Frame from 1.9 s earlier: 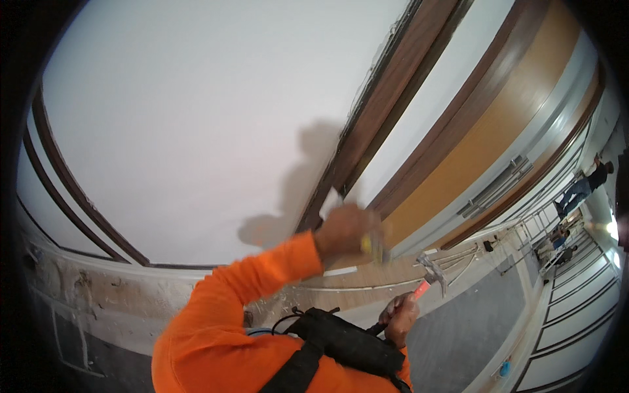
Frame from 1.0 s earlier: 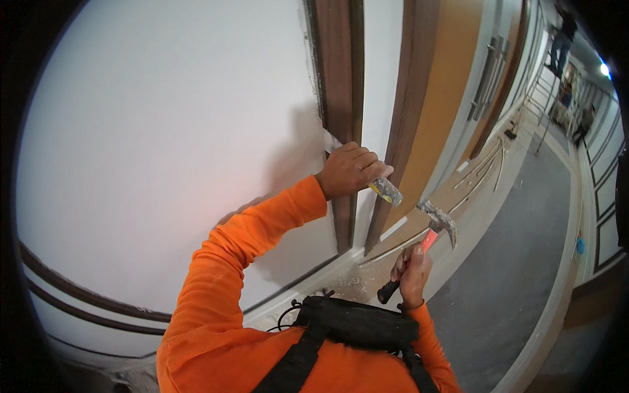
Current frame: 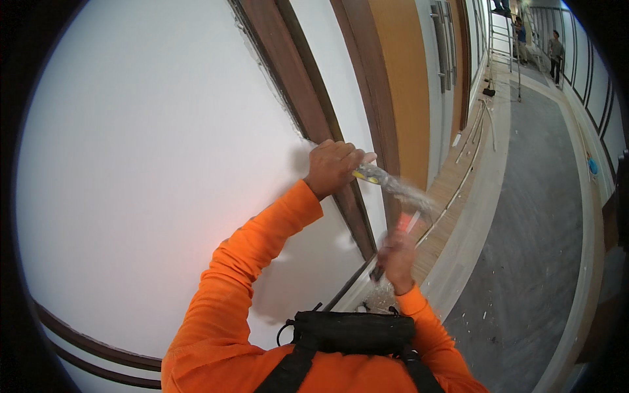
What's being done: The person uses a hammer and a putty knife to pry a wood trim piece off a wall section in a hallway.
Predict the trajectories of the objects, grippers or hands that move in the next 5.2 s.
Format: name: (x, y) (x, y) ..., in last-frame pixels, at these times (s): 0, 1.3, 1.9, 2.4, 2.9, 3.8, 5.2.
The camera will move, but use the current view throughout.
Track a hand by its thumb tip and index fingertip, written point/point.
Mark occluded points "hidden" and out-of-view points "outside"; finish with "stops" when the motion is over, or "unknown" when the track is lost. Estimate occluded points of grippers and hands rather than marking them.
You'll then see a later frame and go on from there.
putty knife with yellow-gray handle: (349, 166) (346, 173) (343, 173) (355, 201) (353, 190) (348, 189) (357, 206)
claw hammer with red-black handle: (406, 224) (472, 263) (389, 232) (425, 248) (416, 247) (455, 278) (433, 244)
left hand: (369, 157)/(355, 160) (365, 162)/(353, 165) (361, 161)/(349, 166) (369, 205)/(363, 204) (369, 192)/(355, 187) (366, 186)/(352, 185) (369, 214)/(368, 212)
right hand: (426, 244)/(404, 248) (451, 257)/(420, 253) (386, 238)/(374, 250) (420, 252)/(401, 268) (412, 252)/(396, 267) (409, 256)/(397, 258) (427, 249)/(409, 263)

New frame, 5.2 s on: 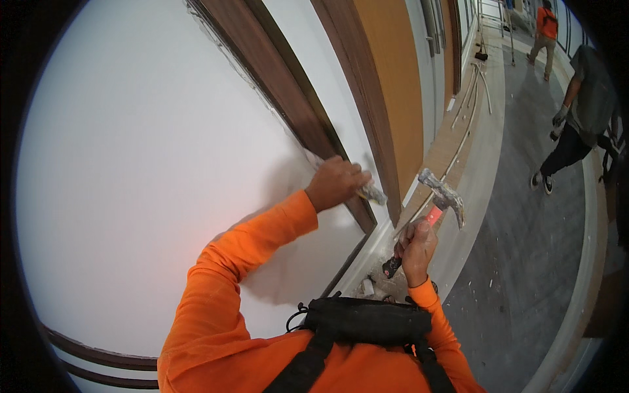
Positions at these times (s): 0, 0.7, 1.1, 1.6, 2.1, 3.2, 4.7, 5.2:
putty knife with yellow-gray handle: (348, 179) (349, 172) (342, 177) (346, 174) (345, 174) (342, 151) (335, 152) (331, 154)
claw hammer with red-black handle: (432, 216) (411, 224) (406, 231) (447, 259) (433, 237) (405, 224) (434, 200) (435, 217)
left hand: (362, 186)/(361, 184) (365, 170)/(353, 168) (359, 170)/(346, 170) (362, 167)/(349, 170) (361, 165)/(347, 168) (357, 153)/(353, 147) (362, 149)/(346, 149) (354, 146)/(338, 151)
right hand: (426, 222)/(408, 237) (411, 232)/(396, 243) (413, 235)/(393, 246) (421, 242)/(401, 248) (418, 236)/(401, 245) (397, 228)/(390, 245) (433, 206)/(412, 224) (430, 222)/(411, 232)

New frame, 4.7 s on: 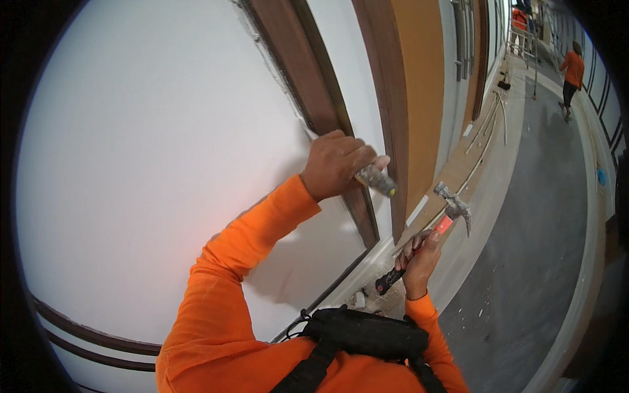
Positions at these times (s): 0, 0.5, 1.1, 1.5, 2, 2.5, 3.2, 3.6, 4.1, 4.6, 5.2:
putty knife with yellow-gray handle: (356, 167) (351, 167) (353, 158) (361, 182) (361, 177) (362, 178) (358, 178) (364, 167) (368, 184) (353, 188) (361, 217)
claw hammer with red-black handle: (442, 226) (441, 243) (413, 228) (428, 235) (446, 240) (438, 244) (422, 251) (436, 239) (457, 251) stops
left hand: (382, 168)/(367, 165) (375, 164)/(358, 166) (377, 154)/(366, 152) (370, 192)/(365, 182) (378, 180)/(372, 176) (383, 182)/(369, 177) (379, 178)/(363, 174) (368, 176)/(366, 174) (385, 187)/(376, 185) (364, 195)/(367, 195) (363, 224)/(367, 220)
right hand: (440, 232)/(418, 246) (436, 248)/(416, 254) (409, 240)/(395, 247) (423, 243)/(402, 253) (440, 246)/(415, 254) (432, 250)/(409, 257) (411, 255)/(389, 260) (427, 243)/(405, 255) (453, 254)/(427, 261) (450, 248)/(427, 260) (453, 252)/(430, 264)

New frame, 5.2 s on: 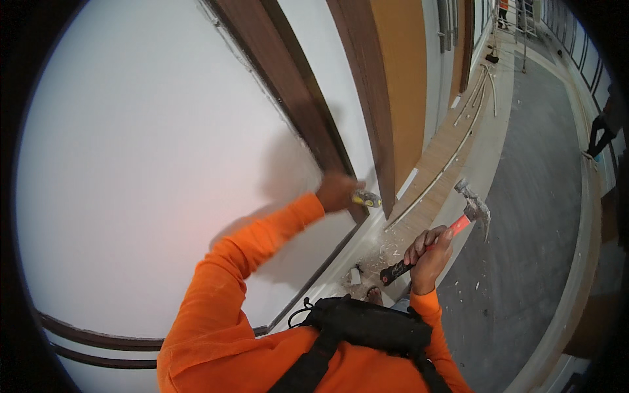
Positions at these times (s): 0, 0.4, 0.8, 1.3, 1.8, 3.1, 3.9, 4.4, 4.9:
putty knife with yellow-gray handle: (354, 195) (356, 195) (354, 179) (351, 180) (349, 181) (355, 216) (359, 182) (360, 183) (357, 187)
claw hammer with red-black handle: (458, 225) (439, 225) (424, 227) (447, 265) (418, 239) (420, 245) (444, 251) (384, 234) (438, 266)
left hand: (357, 201)/(360, 197) (370, 193)/(361, 191) (370, 177)/(356, 176) (370, 174)/(355, 176) (365, 175)/(349, 179) (362, 217)/(362, 218) (376, 177)/(360, 182) (372, 175)/(358, 180) (368, 179)/(358, 183)
right hand: (455, 231)/(430, 243) (435, 229)/(415, 243) (420, 231)/(402, 250) (418, 245)/(400, 247) (399, 240)/(384, 248) (414, 246)/(400, 259) (438, 253)/(417, 253) (388, 242)/(375, 249) (415, 249)/(394, 257)

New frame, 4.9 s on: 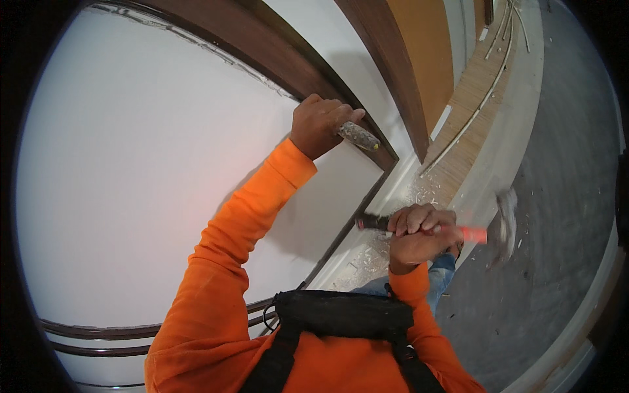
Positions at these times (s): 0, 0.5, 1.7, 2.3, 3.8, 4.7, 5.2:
putty knife with yellow-gray handle: (345, 128) (344, 129) (327, 120) (332, 109) (333, 112) (339, 105) (349, 126)
claw hammer with red-black handle: (468, 234) (448, 218) (439, 189) (397, 178) (495, 172) (473, 184) (473, 182)
left hand: (359, 115)/(345, 122) (362, 112)/(343, 122) (353, 107)/(335, 112) (354, 96)/(335, 106) (355, 106)/(348, 109) (353, 102)/(357, 101) (362, 127)/(364, 119)
right hand: (434, 209)/(406, 220) (426, 215)/(396, 218) (427, 193)/(412, 214) (405, 188)/(386, 203) (487, 174)/(460, 187) (467, 187)/(444, 207) (465, 187)/(443, 207)

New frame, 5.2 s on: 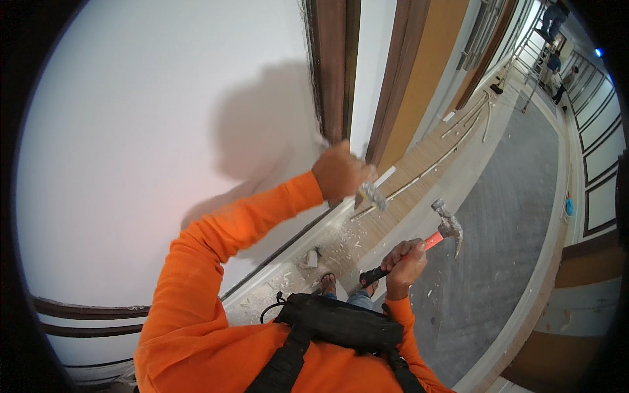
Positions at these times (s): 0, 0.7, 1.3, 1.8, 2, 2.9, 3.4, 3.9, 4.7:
putty knife with yellow-gray handle: (354, 177) (353, 175) (349, 164) (364, 173) (359, 171) (353, 196) (348, 183) stops
claw hammer with red-black handle: (431, 241) (406, 235) (386, 229) (410, 242) (430, 263) (398, 256) (376, 254) (383, 251) (365, 237)
left hand: (364, 181)/(368, 177) (370, 173)/(353, 174) (371, 170)/(361, 168) (378, 171)/(361, 171) (377, 171)/(360, 171) (359, 204)/(357, 205) (352, 184)/(354, 179) (351, 177)/(352, 176) (347, 181)/(352, 177)
right hand: (427, 243)/(406, 252) (401, 237)/(385, 249) (380, 230)/(366, 243) (409, 253)/(385, 250) (415, 257)/(390, 253) (395, 261)/(369, 264) (372, 257)/(351, 263) (381, 256)/(358, 259) (361, 241)/(336, 244)

